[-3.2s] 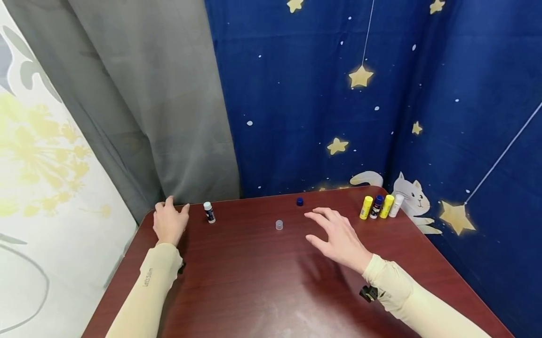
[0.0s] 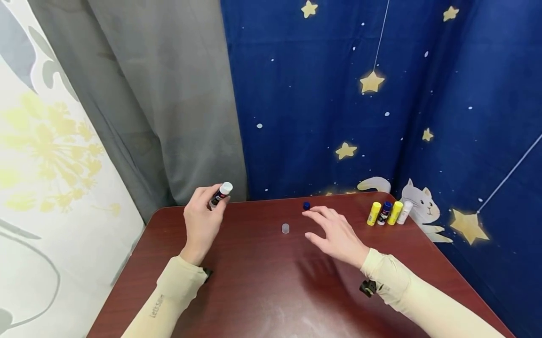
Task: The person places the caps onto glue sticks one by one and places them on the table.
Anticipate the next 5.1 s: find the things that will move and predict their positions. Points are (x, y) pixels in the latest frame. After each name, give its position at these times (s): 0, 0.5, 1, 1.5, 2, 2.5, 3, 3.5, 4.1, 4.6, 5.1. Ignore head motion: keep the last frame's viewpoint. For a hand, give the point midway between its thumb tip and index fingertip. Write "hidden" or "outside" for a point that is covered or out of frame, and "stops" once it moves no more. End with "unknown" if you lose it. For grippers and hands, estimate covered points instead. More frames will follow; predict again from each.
black-labelled glue stick: (219, 195) (235, 199) (242, 201) (244, 205) (243, 204) (242, 205) (245, 204) (248, 204) (251, 203) (257, 206) (260, 208)
clear plastic cap: (285, 228) (285, 228) (285, 228) (285, 227) (284, 226) (283, 217) (285, 207) (288, 199) (290, 192) (284, 194) (280, 197)
left hand: (220, 192) (236, 194) (242, 197) (243, 201) (243, 202) (242, 202) (245, 201) (247, 202) (249, 201) (254, 204) (258, 207)
right hand: (299, 226) (292, 210) (281, 216) (278, 227) (278, 230) (278, 220) (278, 207) (282, 199) (283, 192) (278, 194) (272, 198)

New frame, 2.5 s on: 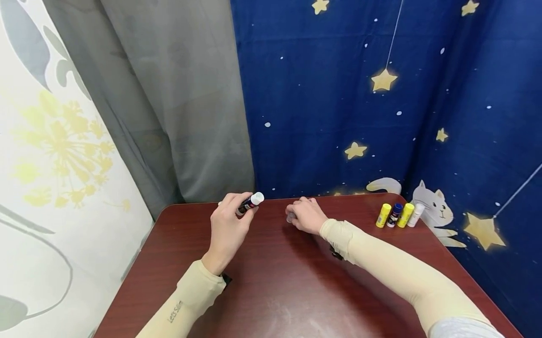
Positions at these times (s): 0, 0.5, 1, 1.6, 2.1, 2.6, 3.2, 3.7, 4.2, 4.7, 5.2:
black-labelled glue stick: (249, 205) (252, 203) (255, 203) (258, 203) (264, 206) (267, 208) (269, 209) stops
clear plastic cap: (290, 217) (292, 207) (296, 199) (298, 193) (293, 194) (288, 198) (286, 201) stops
left hand: (249, 202) (252, 201) (254, 201) (256, 200) (260, 204) (265, 206) (266, 208) stops
right hand: (285, 219) (285, 207) (290, 200) (291, 192) (285, 194) (280, 198) (277, 201) (278, 202) stops

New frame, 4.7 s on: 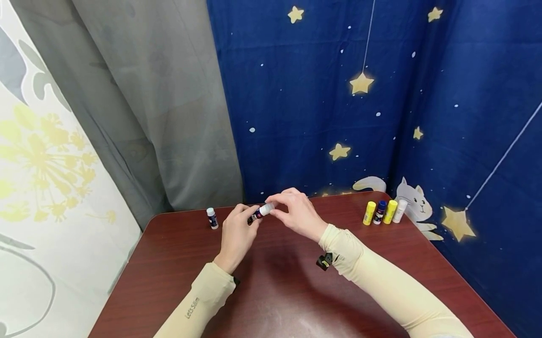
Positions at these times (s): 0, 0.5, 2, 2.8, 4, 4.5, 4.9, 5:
black-labelled glue stick: (257, 214) (259, 215) (260, 218) (260, 220) (302, 196) (320, 190) (333, 194) (335, 196)
clear plastic cap: (268, 207) (269, 207) (269, 212) (270, 213) (312, 188) (331, 184) (343, 188) (345, 189)
left hand: (255, 213) (257, 213) (259, 216) (261, 217) (250, 209) (240, 207) (236, 209) (235, 209)
right hand: (263, 208) (263, 209) (261, 213) (261, 213) (304, 189) (323, 185) (335, 188) (337, 190)

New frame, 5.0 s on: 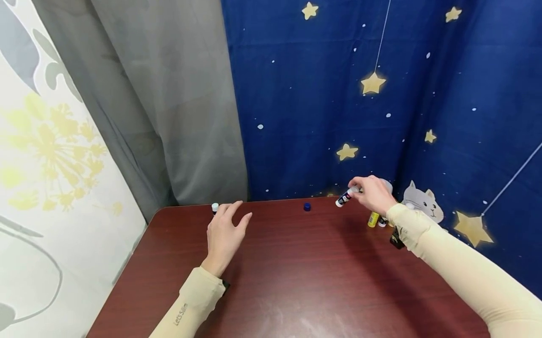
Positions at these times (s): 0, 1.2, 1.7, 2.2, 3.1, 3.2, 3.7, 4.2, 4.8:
black-labelled glue stick: (345, 198) (362, 217) stops
clear plastic cap: (353, 191) (365, 208) stops
right hand: (345, 191) (358, 209) (359, 210) (357, 210) (332, 189) (325, 189) (301, 200) (300, 206) (298, 205)

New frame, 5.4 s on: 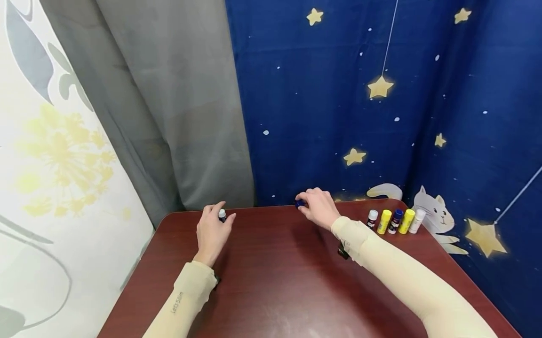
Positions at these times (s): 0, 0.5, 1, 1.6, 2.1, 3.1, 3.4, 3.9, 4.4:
blue-labelled glue stick: (223, 217) (223, 216) (222, 216) (221, 214) (221, 205) (249, 206) (260, 210) (268, 216) (273, 218)
dark blue cap: (301, 204) (311, 203) (325, 210) (326, 211) (326, 206) (318, 192) (312, 195) (304, 199) (299, 204)
left hand: (225, 209) (220, 209) (219, 215) (218, 214) (217, 205) (247, 203) (257, 208) (265, 213) (269, 215)
right hand: (292, 205) (303, 204) (317, 210) (318, 212) (319, 207) (313, 192) (307, 195) (299, 199) (294, 204)

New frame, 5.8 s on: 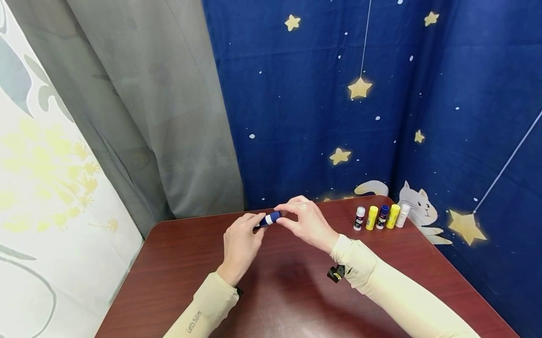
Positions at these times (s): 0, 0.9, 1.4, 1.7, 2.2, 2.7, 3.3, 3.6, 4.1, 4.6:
blue-labelled glue stick: (263, 223) (264, 225) (265, 225) (265, 225) (266, 226) (267, 228) (269, 232) (268, 228) (273, 217) (304, 207)
dark blue cap: (275, 216) (274, 219) (275, 220) (275, 220) (274, 221) (274, 221) (274, 225) (273, 220) (282, 205) (310, 197)
left hand: (261, 221) (263, 222) (264, 223) (263, 224) (264, 225) (263, 227) (263, 233) (265, 228) (261, 223) (265, 225)
right hand: (270, 216) (270, 219) (271, 220) (270, 220) (269, 221) (268, 222) (268, 226) (268, 221) (278, 205) (305, 196)

